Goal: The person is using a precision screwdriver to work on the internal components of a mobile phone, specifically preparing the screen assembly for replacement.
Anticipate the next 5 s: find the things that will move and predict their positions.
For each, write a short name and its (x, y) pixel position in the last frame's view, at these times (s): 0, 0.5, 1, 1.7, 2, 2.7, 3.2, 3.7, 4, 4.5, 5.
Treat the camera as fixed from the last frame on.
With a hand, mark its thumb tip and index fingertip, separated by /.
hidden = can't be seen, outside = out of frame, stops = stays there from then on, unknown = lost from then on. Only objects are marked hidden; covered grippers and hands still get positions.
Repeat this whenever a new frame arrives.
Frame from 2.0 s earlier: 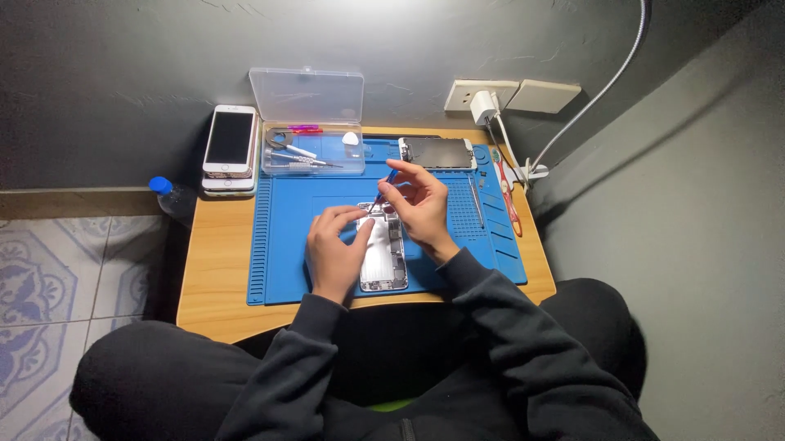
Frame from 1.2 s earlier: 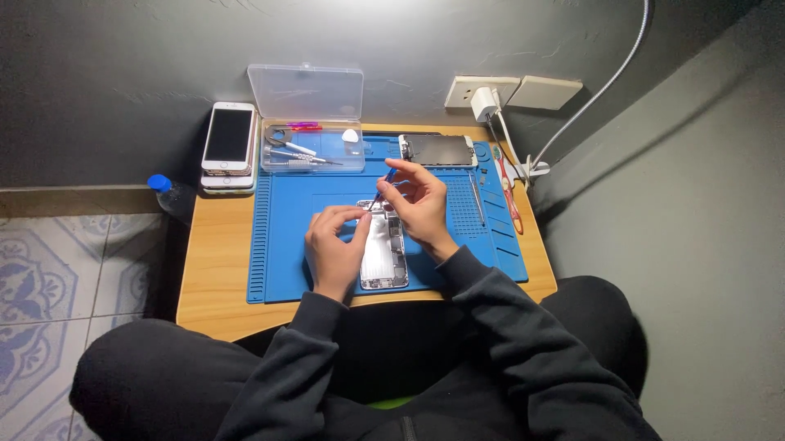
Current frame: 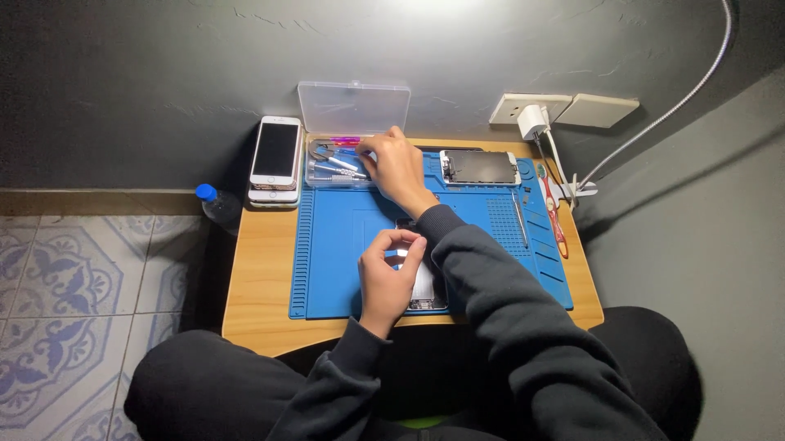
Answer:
curved metal tweezers: (520, 219) (520, 219) (507, 224) (488, 231) (506, 210) (498, 218) (489, 230) (491, 230) stops
left hand: (423, 240)/(420, 240) (419, 237)/(415, 236) (426, 241)/(419, 240) (428, 243)/(422, 241) (424, 241)/(418, 239) (437, 248)/(432, 246) (444, 252)/(438, 252) (444, 251)/(439, 253) (445, 253)/(439, 254) stops
right hand: (365, 161)/(359, 156) (399, 150)/(396, 149) (516, 213)/(521, 211) (497, 230)/(489, 220) (498, 214)/(493, 212) (476, 219)/(469, 228) (469, 235)/(460, 243) (470, 236)/(462, 245) (472, 235)/(463, 245) (473, 238)/(464, 244) (470, 241)/(461, 252)

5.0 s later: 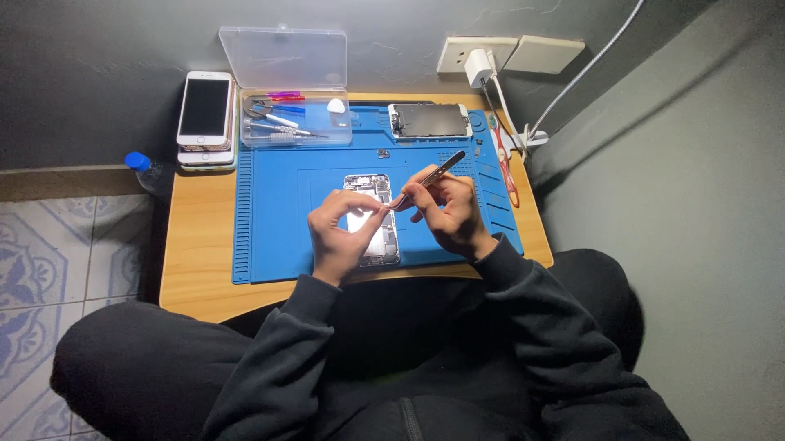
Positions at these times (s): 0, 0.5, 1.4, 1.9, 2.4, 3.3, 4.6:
curved metal tweezers: (429, 179) (425, 179) (423, 184) (403, 162) (346, 157) (343, 159) (384, 182)
left hand: (386, 205)/(380, 209) (390, 207)/(386, 212) (389, 207)/(384, 210) (371, 210)/(351, 198) (372, 222)/(355, 206) (372, 221)/(355, 205) (378, 216)/(357, 197)
right hand: (406, 186)/(400, 200) (403, 187)/(400, 201) (400, 188)/(397, 201) (378, 165)/(376, 170) (328, 158)/(326, 158) (327, 161)/(324, 160) (370, 181)/(369, 182)

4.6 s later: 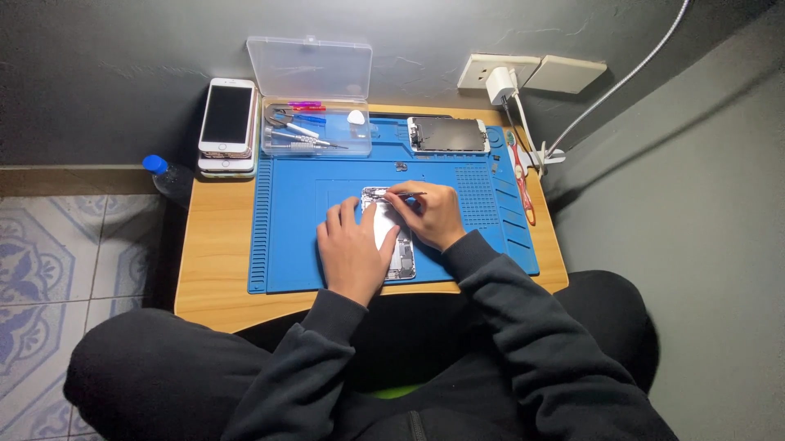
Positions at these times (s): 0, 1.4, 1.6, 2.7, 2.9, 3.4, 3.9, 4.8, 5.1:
curved metal tweezers: (402, 195) (364, 182) (368, 176) (363, 177) (363, 177) (363, 178) (374, 178) (373, 172) (370, 173)
small silver metal bracket: (379, 194) (340, 178) stops
right hand: (388, 193)/(387, 194) (352, 179)/(348, 176) (356, 176)/(352, 173) (352, 176)/(344, 171) (350, 176)/(343, 172) (351, 177)/(344, 173) (362, 172)/(358, 171) (358, 173)/(358, 176) (356, 174)/(354, 177)

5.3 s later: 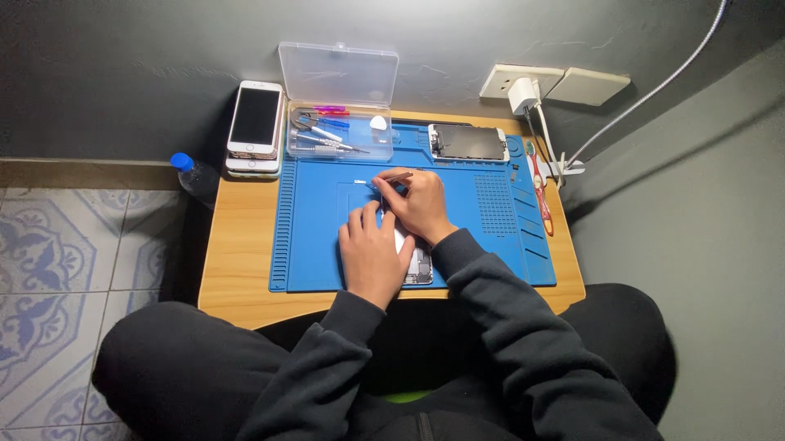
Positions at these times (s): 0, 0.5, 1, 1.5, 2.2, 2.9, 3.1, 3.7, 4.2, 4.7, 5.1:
blue precision screwdriver: (331, 121) (331, 121) (331, 121) (331, 121) (331, 121) (331, 121) (331, 121) (331, 121) (353, 127) (458, 181) (462, 188)
curved metal tweezers: (394, 178) (395, 176) (432, 172) (505, 165) (514, 184) (508, 181) (508, 184) (508, 195) stops
left hand: (407, 238)/(391, 218) (408, 238)/(392, 218) (412, 234)/(393, 214) (411, 229)/(391, 211) (412, 232)/(394, 204) (413, 231)/(399, 204) (414, 228)/(393, 198) (411, 238)/(390, 205) stops
right hand: (378, 179)/(377, 180) (380, 178)/(378, 181) (411, 168)/(406, 168) (502, 178)/(500, 173) (509, 187)/(509, 180) (506, 193)/(506, 184) (508, 184)/(512, 172) (358, 130)/(356, 128) (351, 127)/(355, 122) (457, 171)/(463, 157) (458, 192)/(463, 176)

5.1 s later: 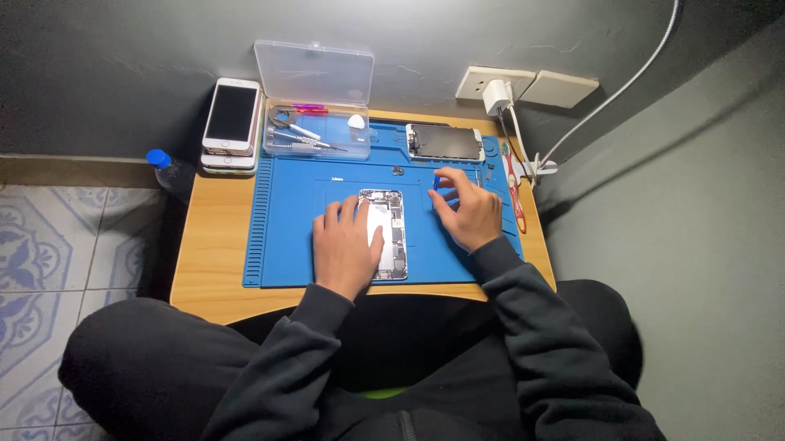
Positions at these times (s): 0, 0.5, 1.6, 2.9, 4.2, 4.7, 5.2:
blue precision screwdriver: (435, 186) (398, 172) (368, 179) stops
right hand: (432, 190)/(437, 175) (391, 181)/(404, 156) (366, 182)/(376, 161) (365, 174)/(366, 166) (368, 170)/(361, 159) (364, 175)/(359, 163) (368, 172)/(365, 151)

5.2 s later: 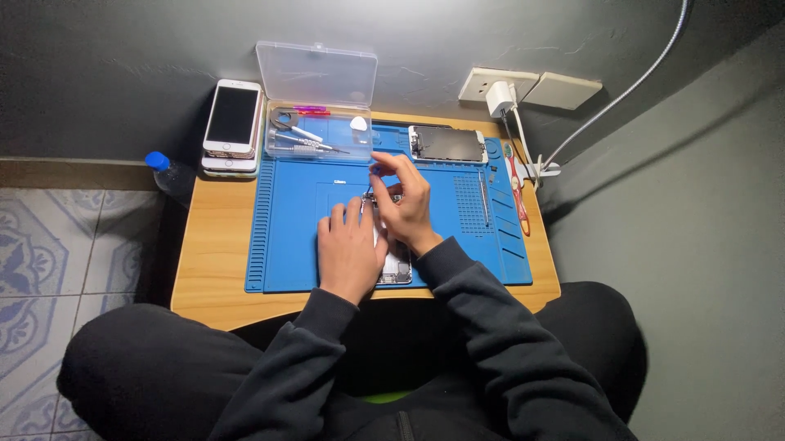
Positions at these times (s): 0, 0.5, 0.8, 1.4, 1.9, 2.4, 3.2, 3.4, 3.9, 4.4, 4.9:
blue precision screwdriver: (370, 183) (371, 183) (371, 180) (372, 180) (387, 175) (383, 180) (376, 137) (361, 144) (363, 150) (363, 135) (305, 123)
left hand: (382, 233)/(369, 206) (383, 234)/(370, 208) (382, 233)/(370, 210) (382, 233)/(370, 208) (374, 216)/(364, 204) (367, 206)/(365, 204) (376, 213)/(371, 214) stops
right hand: (373, 174)/(370, 153) (375, 175)/(366, 158) (370, 177)/(365, 158) (373, 177)/(369, 153) (389, 165)/(396, 143) (380, 170)/(385, 150) (369, 138)/(367, 120) (362, 146)/(352, 137) (364, 154)/(356, 147) (362, 139)/(356, 131) (312, 130)/(309, 125)

